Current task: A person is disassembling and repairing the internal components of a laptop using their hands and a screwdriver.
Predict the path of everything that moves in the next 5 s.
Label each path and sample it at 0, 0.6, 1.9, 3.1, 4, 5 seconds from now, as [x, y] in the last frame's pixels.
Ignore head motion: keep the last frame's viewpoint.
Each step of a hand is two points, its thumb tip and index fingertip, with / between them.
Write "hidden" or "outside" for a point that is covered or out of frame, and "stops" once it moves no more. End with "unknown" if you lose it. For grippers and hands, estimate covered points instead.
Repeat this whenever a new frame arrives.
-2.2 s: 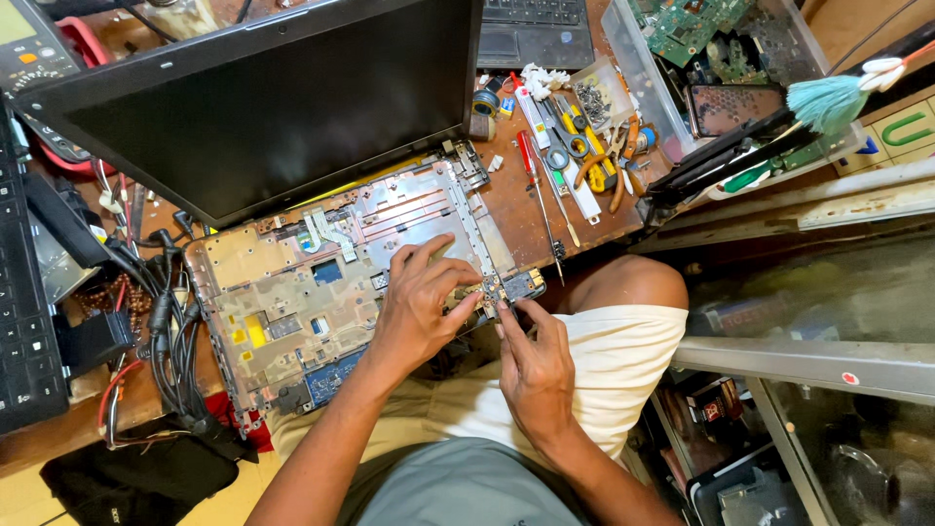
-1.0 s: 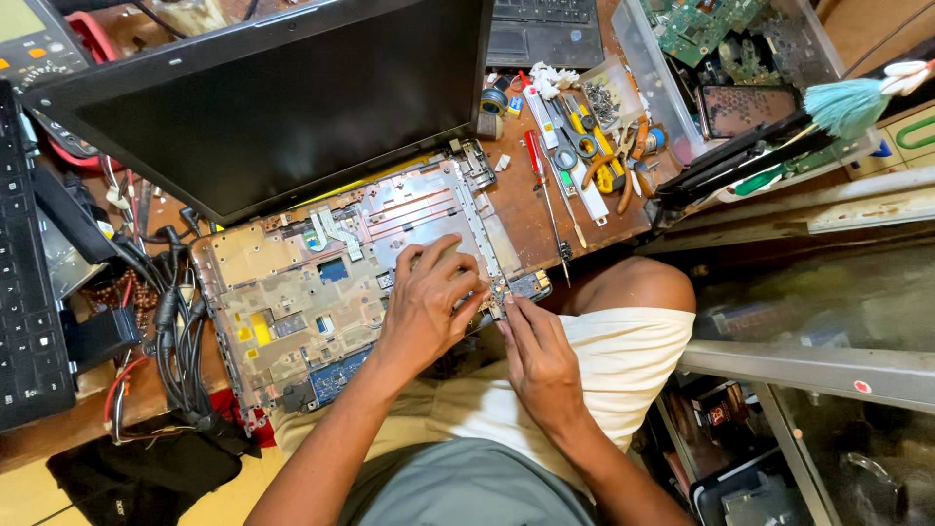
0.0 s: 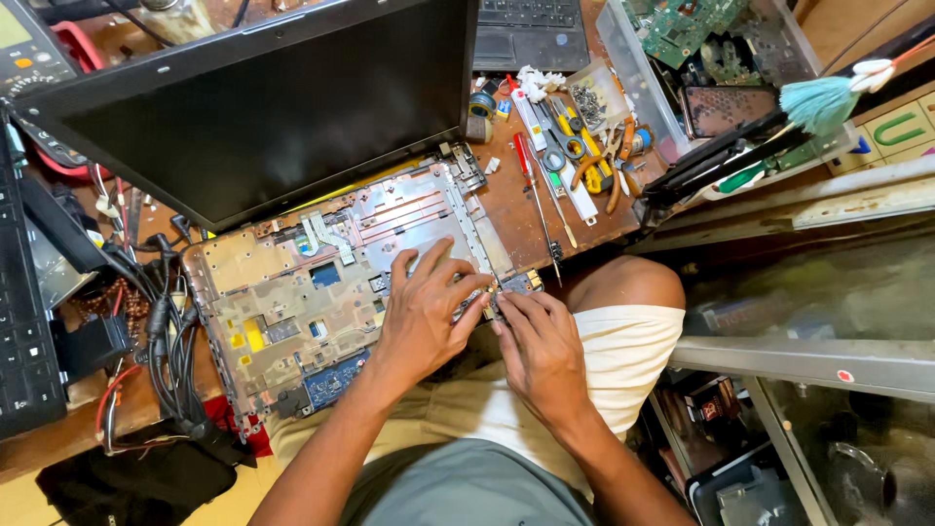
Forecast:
red-handled screwdriver: [536, 197] [534, 200] [628, 167] [657, 177] [581, 215] [567, 221]
left hand: [489, 295]/[488, 288] [486, 292]/[491, 285] [490, 254]/[497, 248] [512, 184]/[517, 184] [463, 256]/[454, 245] [476, 278]/[455, 251]
right hand: [489, 319]/[496, 299] [549, 240]/[558, 239] [581, 196]/[596, 190] [604, 173]/[620, 171] [551, 212]/[562, 210] [552, 222]/[556, 219]

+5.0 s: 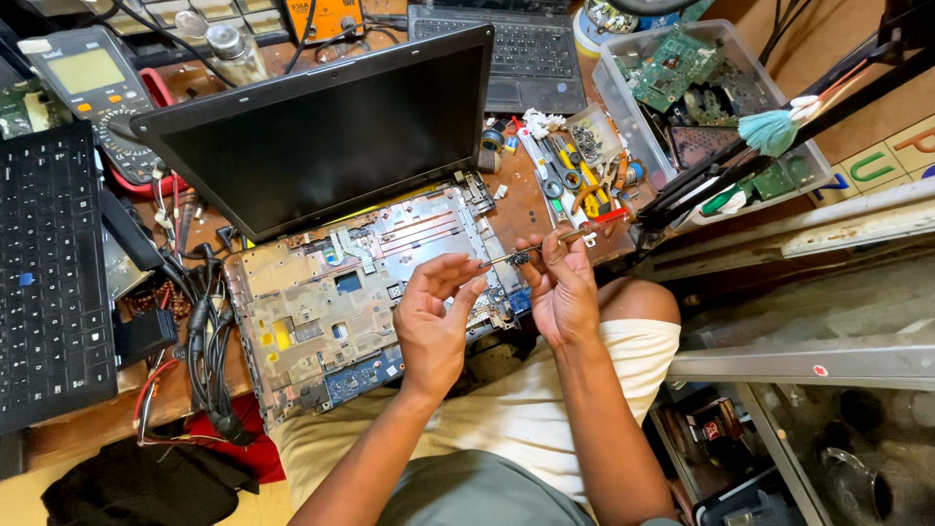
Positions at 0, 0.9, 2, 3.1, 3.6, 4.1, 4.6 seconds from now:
red-handled screwdriver: [567, 237] [577, 227] [528, 253] [524, 241] [529, 244] [519, 251] [529, 243]
left hand: [485, 280]/[467, 255] [463, 292]/[466, 277] [502, 289]/[502, 279] [503, 260]/[525, 269] [505, 264]/[522, 285] [501, 263]/[511, 286] [509, 259]/[507, 286]
right hand: [553, 238]/[557, 236] [530, 246]/[542, 240] [492, 266]/[519, 278] [519, 241]/[535, 216] [520, 248]/[528, 223] [511, 254]/[511, 231] [503, 254]/[536, 210]

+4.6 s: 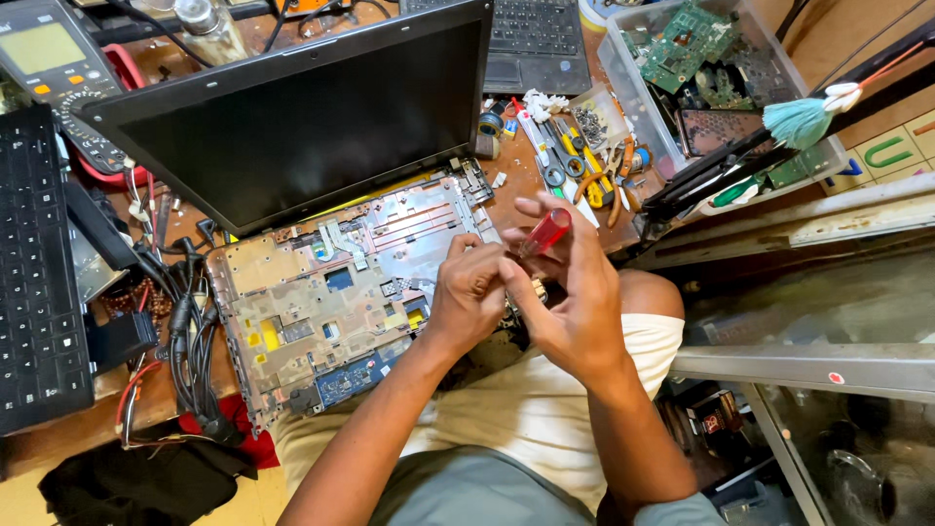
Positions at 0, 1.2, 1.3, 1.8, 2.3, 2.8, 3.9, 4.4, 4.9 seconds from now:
red-handled screwdriver: [535, 245] [568, 238] [566, 241] [567, 241] [565, 243] [569, 247] [572, 255] stops
left hand: [511, 256]/[509, 286] [478, 289]/[487, 282] [476, 287]/[487, 282] [473, 283]/[482, 276] [472, 284]/[478, 274] [470, 286]/[472, 276] [492, 288]/[479, 265] [497, 288]/[477, 263] [473, 276]/[482, 274]
right hand: [506, 257]/[542, 209] [551, 240]/[568, 221] [549, 243]/[566, 225] [550, 242]/[568, 230] [550, 241]/[565, 234] [550, 245]/[565, 243] [553, 252]/[571, 259] [557, 258]/[576, 269] [557, 257]/[578, 268]

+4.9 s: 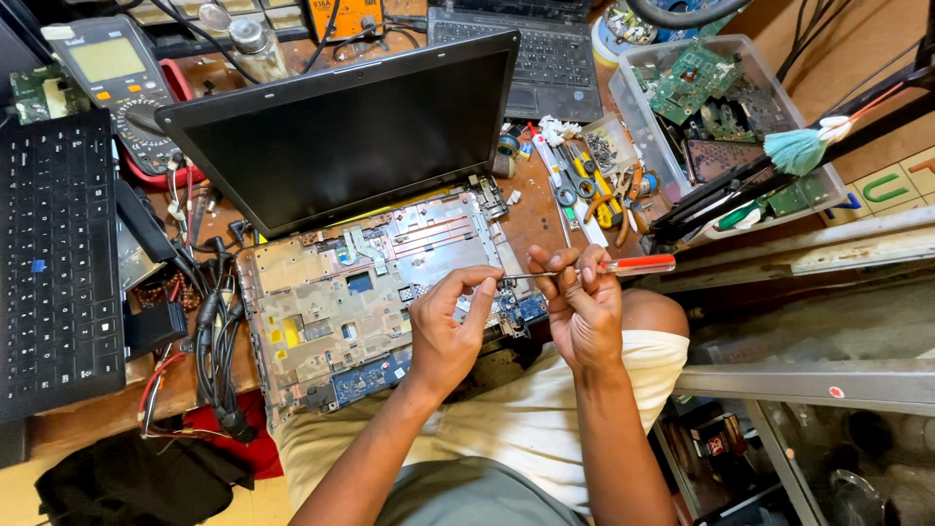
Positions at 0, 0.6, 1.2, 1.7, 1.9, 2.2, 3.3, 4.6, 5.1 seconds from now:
left hand: [490, 280]/[498, 279] [483, 280]/[499, 265] [491, 284]/[500, 260] [493, 283]/[507, 261] [486, 282]/[505, 256] [482, 284]/[503, 254] [476, 273]/[502, 267] [493, 290]/[499, 269] [497, 292]/[504, 276]
right hand: [568, 268]/[588, 279] [568, 261]/[584, 267] [567, 258]/[579, 261] [570, 276]/[582, 288] [572, 265]/[586, 272] [572, 257]/[583, 256] [573, 257]/[577, 260] [578, 261]/[580, 252] [585, 272]/[596, 274]

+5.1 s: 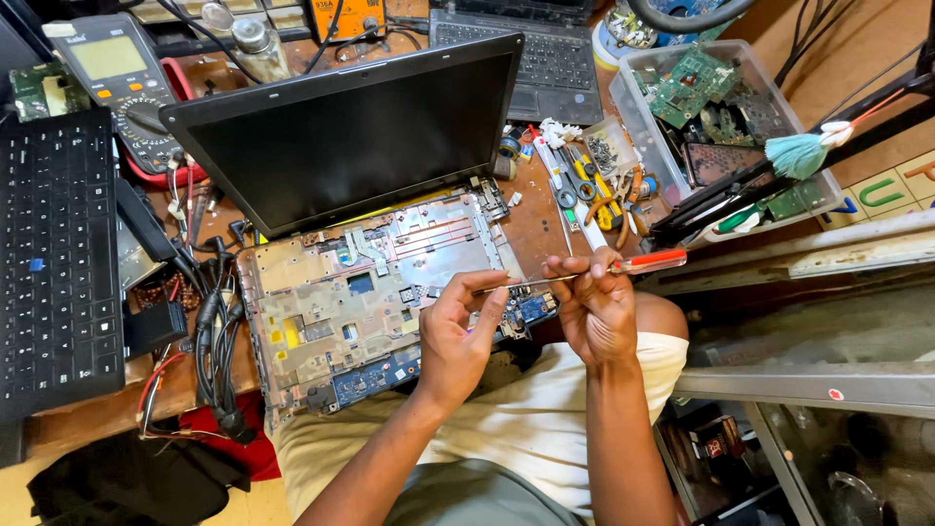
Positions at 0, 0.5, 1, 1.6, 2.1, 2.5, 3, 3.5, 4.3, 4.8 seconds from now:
red-handled screwdriver: [596, 272] [604, 278] [627, 248] [551, 252] [517, 257] [514, 202] [550, 190] [493, 238] [602, 223] [597, 228]
partly disassembled open laptop: [370, 218] [370, 218] [370, 218] [366, 217] [322, 231] [337, 224] [365, 217] stops
left hand: [499, 292]/[506, 275] [492, 287]/[510, 275] [473, 274]/[463, 247] [198, 171]/[218, 193] [126, 173]/[153, 201] [150, 171]/[179, 196] [209, 174]/[214, 162] [467, 242]/[475, 246] [456, 249]/[471, 262] [456, 254]/[470, 266]
right hand: [585, 272]/[597, 275] [583, 279]/[600, 289] [603, 253]/[609, 228] [539, 262]/[524, 262] [502, 258]/[488, 261] [505, 211]/[499, 205] [518, 209]/[521, 202] [471, 249]/[470, 239] [587, 221]/[554, 228] [586, 227]/[552, 233]

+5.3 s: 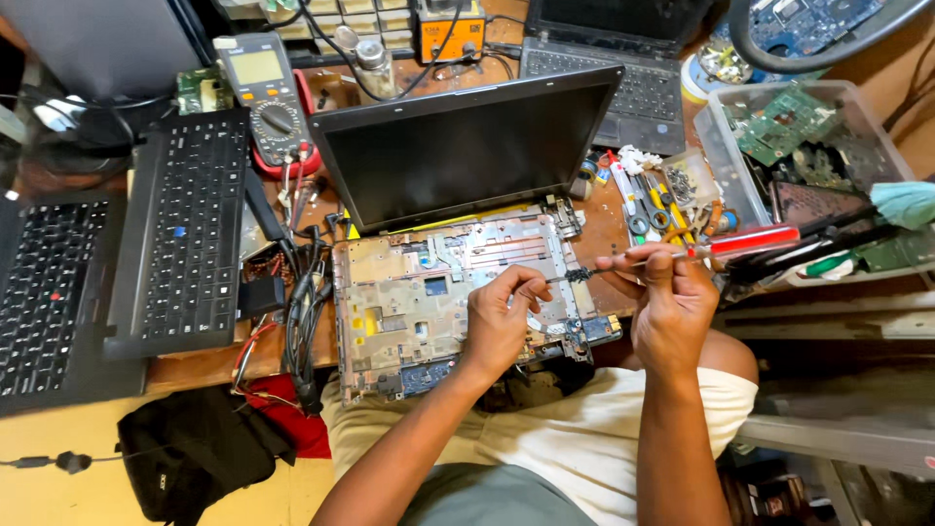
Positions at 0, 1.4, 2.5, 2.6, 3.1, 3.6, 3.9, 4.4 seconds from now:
red-handled screwdriver: [681, 256] [693, 316] [644, 331] [640, 334] [642, 324] stops
left hand: [541, 278]/[548, 291] [582, 339]/[577, 334] [601, 364]/[588, 316] [616, 360]/[604, 328] [605, 332]/[614, 337] [621, 387]/[601, 297] [571, 364]/[573, 291] [576, 364]/[573, 293]
right hand: [669, 254]/[635, 258] [672, 309]/[647, 316] [598, 328]/[611, 331] [593, 328]/[612, 341] [640, 326]/[650, 297] [643, 330]/[686, 301] [642, 328]/[708, 312] [626, 334]/[687, 301]

